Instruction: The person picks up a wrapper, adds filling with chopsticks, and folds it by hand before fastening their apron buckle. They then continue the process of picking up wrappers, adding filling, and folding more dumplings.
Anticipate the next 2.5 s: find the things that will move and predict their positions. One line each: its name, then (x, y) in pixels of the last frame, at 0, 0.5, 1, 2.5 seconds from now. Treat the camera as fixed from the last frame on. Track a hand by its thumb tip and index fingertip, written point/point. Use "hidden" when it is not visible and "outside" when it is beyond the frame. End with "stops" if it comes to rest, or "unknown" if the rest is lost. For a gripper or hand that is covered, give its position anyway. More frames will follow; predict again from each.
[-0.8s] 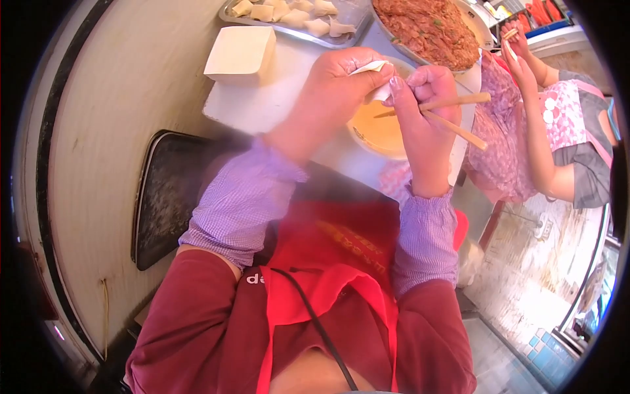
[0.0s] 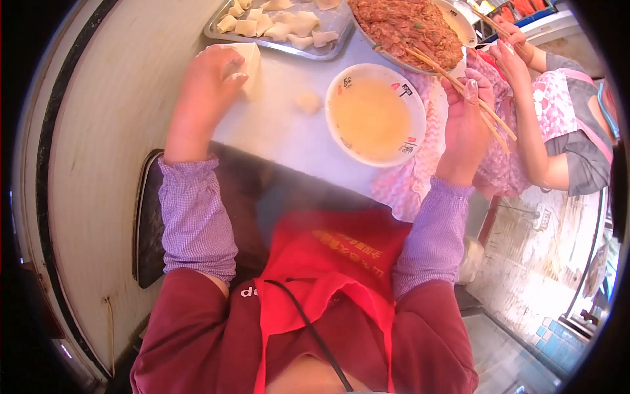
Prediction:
wooden chopsticks: (465, 95) (450, 87) (446, 90) (431, 92)
square dumpling wrapper: (241, 59) (226, 41) (358, 62) (366, 86)
left hand: (239, 76)/(238, 60) (211, 27)/(225, 22) (341, 60)/(348, 42) (336, 47)/(367, 43)
right hand: (477, 82)/(468, 71) (463, 84)/(456, 74) (451, 79)/(444, 69) (458, 88)/(446, 67)

